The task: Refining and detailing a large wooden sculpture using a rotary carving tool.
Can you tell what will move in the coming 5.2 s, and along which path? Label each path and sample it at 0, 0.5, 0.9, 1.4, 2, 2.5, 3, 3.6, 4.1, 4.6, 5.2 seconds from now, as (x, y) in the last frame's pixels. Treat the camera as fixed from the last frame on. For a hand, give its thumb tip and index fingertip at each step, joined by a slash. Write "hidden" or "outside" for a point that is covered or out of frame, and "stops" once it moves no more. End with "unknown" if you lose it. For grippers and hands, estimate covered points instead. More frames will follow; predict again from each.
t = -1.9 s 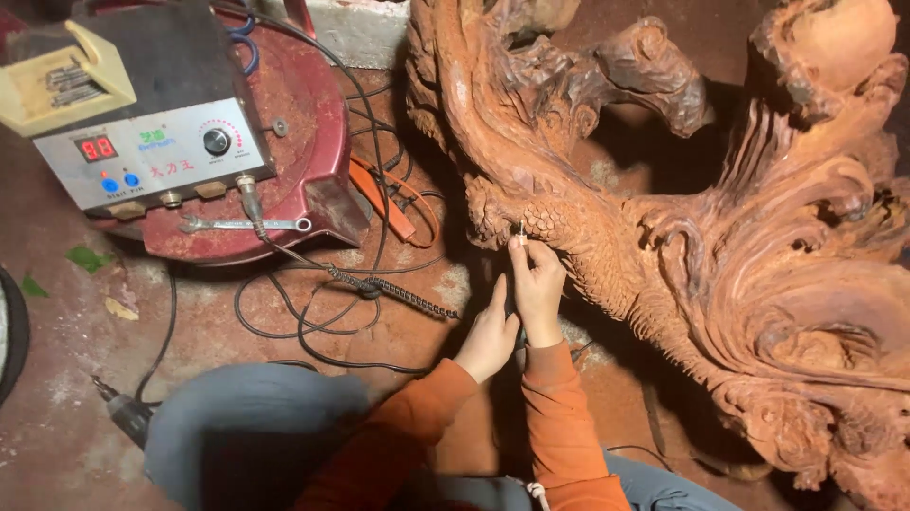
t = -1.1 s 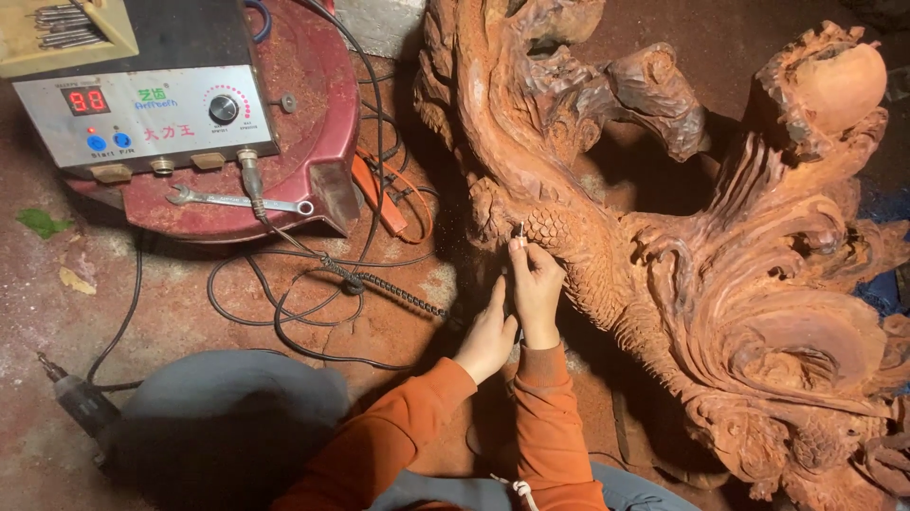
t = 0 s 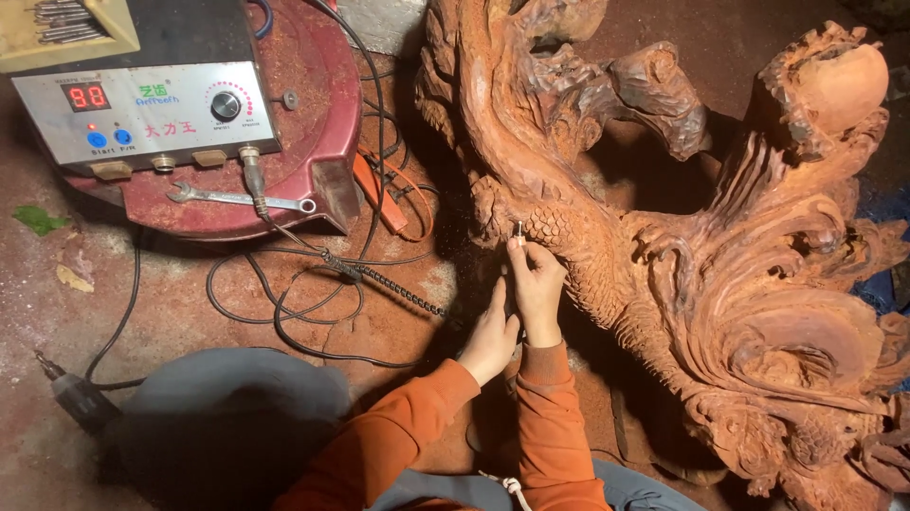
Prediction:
slim black rotary carving handpiece: (513, 281) (517, 278) (520, 277) (518, 276) (514, 280) (514, 284) (513, 287) (513, 281) (447, 240) (447, 231) (449, 225)
left hand: (513, 319)/(499, 283) (518, 324)/(505, 288) (518, 324)/(506, 279) (517, 321)/(504, 278) (519, 320)/(504, 281) (514, 323)/(501, 282) (513, 324)/(501, 286) (522, 311)/(514, 273) (449, 261)/(449, 232) (442, 249)/(448, 224) (449, 241)/(452, 218)
right hand: (505, 240)/(505, 263) (513, 248)/(513, 254) (525, 245)/(526, 254) (516, 246)/(517, 252) (510, 241)/(508, 263) (511, 241)/(507, 266) (510, 245)/(508, 269) (534, 239)/(505, 262) (483, 215)/(454, 219) (480, 209)/(456, 207) (488, 204)/(460, 198)

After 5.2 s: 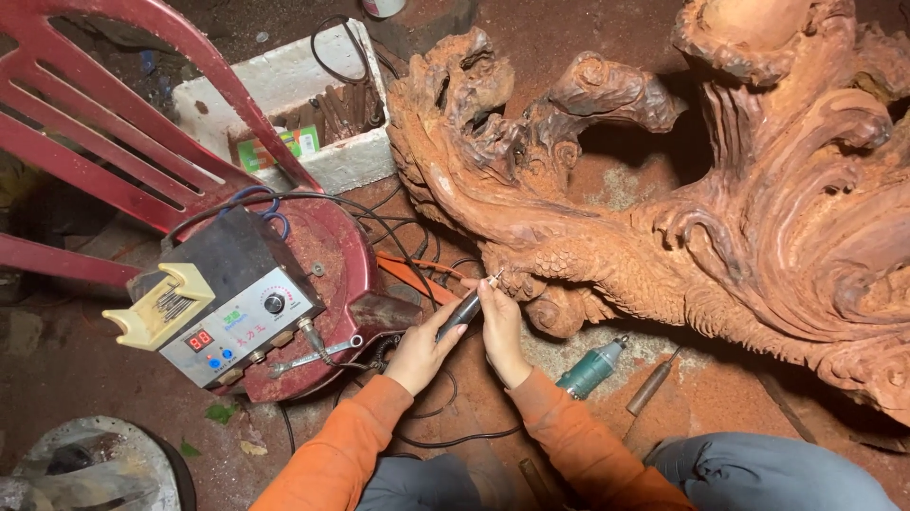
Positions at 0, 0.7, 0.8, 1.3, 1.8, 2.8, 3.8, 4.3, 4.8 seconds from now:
slim black rotary carving handpiece: (461, 312) (457, 312) (459, 312) (454, 314) (455, 301) (451, 290) (450, 277) (442, 280) (445, 287)
left hand: (464, 328)/(463, 302) (461, 327)/(459, 305) (464, 328)/(461, 305) (459, 330)/(456, 307) (457, 318)/(456, 294) (453, 303)/(448, 280) (453, 289)/(449, 267) (442, 295)/(440, 269) (448, 300)/(446, 278)
right hand: (482, 280)/(461, 284) (474, 279)/(456, 292) (477, 280)/(457, 292) (474, 283)/(459, 302) (485, 274)/(461, 272) (480, 264)/(463, 251) (485, 256)/(464, 245) (472, 260)/(461, 247) (475, 262)/(463, 251)

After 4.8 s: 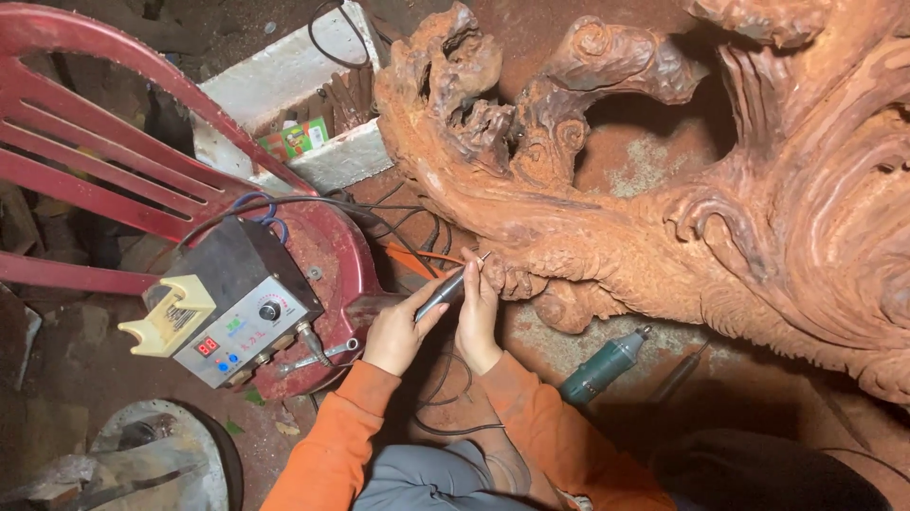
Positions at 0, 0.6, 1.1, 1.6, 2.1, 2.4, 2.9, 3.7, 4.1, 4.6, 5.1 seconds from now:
slim black rotary carving handpiece: (444, 292) (451, 291) (449, 287) (450, 284) (448, 284) (448, 282) (450, 277) (439, 319) (453, 349) (457, 354) (463, 355)
left hand: (445, 308)/(444, 282) (448, 306)/(448, 282) (445, 303)/(444, 278) (448, 296)/(444, 274) (443, 299)/(444, 271) (443, 298)/(440, 272) (443, 294)/(438, 270) (435, 341)/(431, 317) (457, 372)/(451, 342) (461, 374)/(457, 346) (465, 375)/(460, 348)
right hand: (473, 263)/(463, 249) (481, 262)/(469, 242) (480, 258)/(467, 242) (482, 255)/(468, 241) (485, 262)/(470, 243) (484, 260)/(468, 243) (485, 254)/(469, 239) (454, 284)/(439, 278) (458, 314)/(448, 326) (459, 320)/(448, 312) (466, 315)/(457, 312)

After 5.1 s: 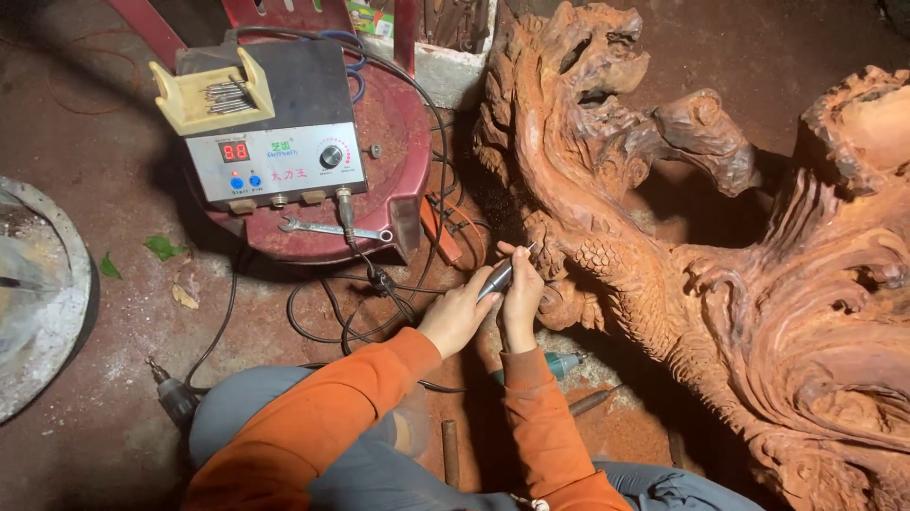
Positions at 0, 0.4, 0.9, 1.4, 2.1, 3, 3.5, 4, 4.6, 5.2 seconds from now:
slim black rotary carving handpiece: (495, 281) (490, 282) (488, 298) (248, 157) (255, 88) (274, 93) (280, 87) (317, 63) (328, 62) (311, 81)
left hand: (496, 297)/(491, 275) (491, 301)/(486, 280) (484, 319)/(474, 314) (251, 206)/(230, 179) (240, 111)/(238, 76) (249, 125)/(246, 92) (271, 121)/(250, 102) (300, 100)/(287, 73) (308, 97)/(298, 68) (296, 107)/(287, 79)
right hand: (522, 249)/(503, 245) (513, 251)/(493, 250) (520, 270)/(488, 274) (449, 318)/(435, 326) (471, 321)/(457, 327) (479, 315)/(464, 328) (434, 303)/(430, 306) (327, 268)/(336, 262) (315, 288)/(322, 293) (426, 288)/(422, 277)

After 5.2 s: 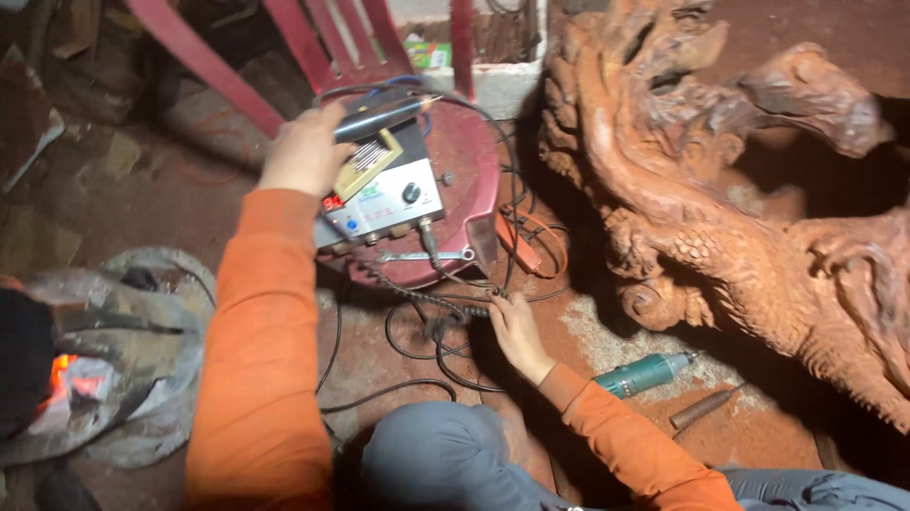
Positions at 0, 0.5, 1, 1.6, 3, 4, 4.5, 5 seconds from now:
slim black rotary carving handpiece: (365, 122) (365, 129) (358, 129) (350, 137) (354, 121) (366, 117) stops
left hand: (354, 148)/(344, 124) (354, 159)/(333, 145) (345, 159)/(326, 135) (340, 169)/(313, 138) (334, 155)/(314, 126) (432, 198)/(440, 179) (416, 198)/(419, 176) (519, 277)/(530, 272)
right hand: (491, 307)/(486, 296) (448, 320)/(439, 308) (423, 221)/(418, 193) (428, 217)/(414, 207) (428, 203)/(425, 191) (626, 388)/(623, 378) (747, 395)/(738, 371) (773, 386)/(762, 363)

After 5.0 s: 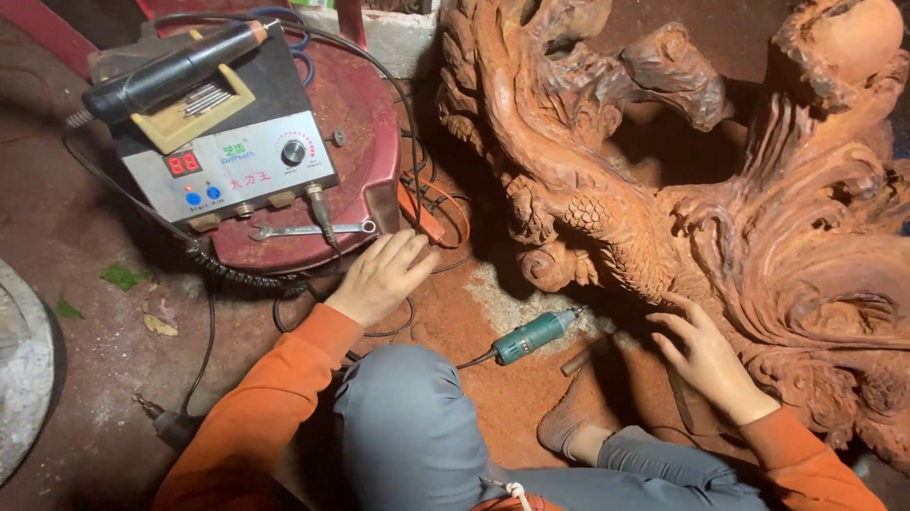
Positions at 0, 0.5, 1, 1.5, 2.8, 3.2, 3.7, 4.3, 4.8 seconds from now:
teal rotary grinder: (532, 336) (532, 342) (534, 370) (600, 390) (471, 306) (468, 301) (477, 304) (480, 309) (484, 311)
left hand: (426, 256)/(438, 250) (443, 279)/(466, 276) (477, 348)/(508, 332) (516, 471)/(554, 385) (490, 350)/(467, 277) (480, 344)/(464, 272) (495, 345)/(472, 277) (505, 345)/(472, 282) (512, 342)/(477, 283)
right hand: (656, 340)/(648, 320) (554, 314)/(562, 335) (544, 351)/(558, 340) (659, 327)/(616, 317) (505, 245)/(485, 241) (508, 244)/(488, 237) (504, 243)/(484, 245) (495, 244)/(483, 257) (494, 245)/(501, 274)

